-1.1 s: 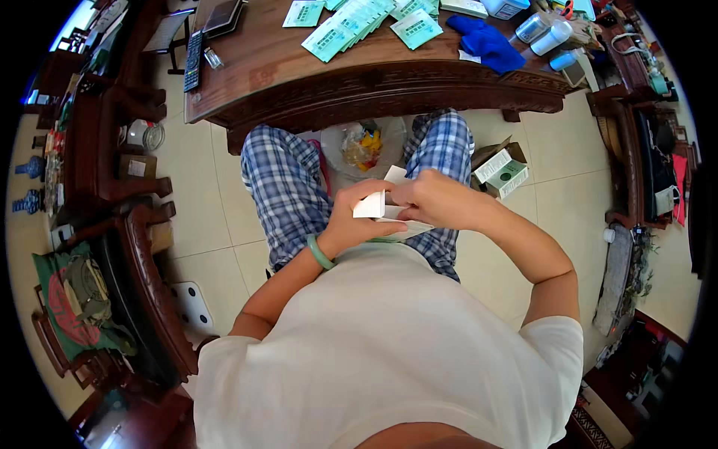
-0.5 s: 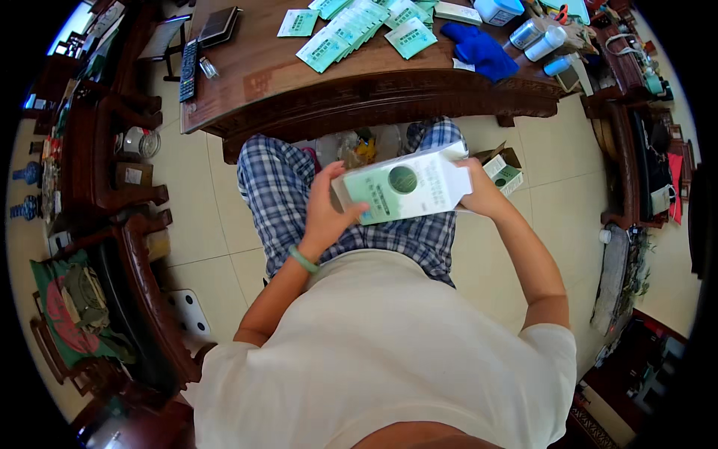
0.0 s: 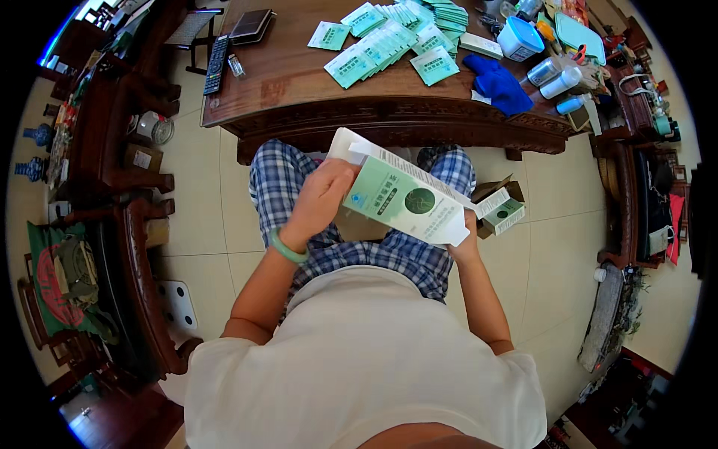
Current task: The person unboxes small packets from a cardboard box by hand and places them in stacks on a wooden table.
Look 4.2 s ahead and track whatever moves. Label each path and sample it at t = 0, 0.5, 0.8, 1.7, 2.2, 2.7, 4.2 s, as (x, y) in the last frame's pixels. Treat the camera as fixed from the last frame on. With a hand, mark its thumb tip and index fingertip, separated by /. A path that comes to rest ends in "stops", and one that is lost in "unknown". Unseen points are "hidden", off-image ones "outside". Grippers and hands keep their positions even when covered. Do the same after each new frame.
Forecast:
green and white cardboard tea box: (404, 195) (413, 214) (394, 244) (373, 250) (374, 258) (377, 256) (399, 238)
left hand: (348, 169)/(360, 166) (360, 214)/(378, 179) (342, 240)/(361, 205) (331, 253)/(340, 216) (333, 266)/(340, 239) (336, 265)/(343, 227) (305, 217)/(310, 209)
right hand: (440, 213)/(436, 200) (440, 228)/(438, 209) (423, 250)/(408, 232) (392, 239)/(374, 230) (394, 241)/(376, 234) (414, 248)/(392, 240) (442, 237)/(436, 230)

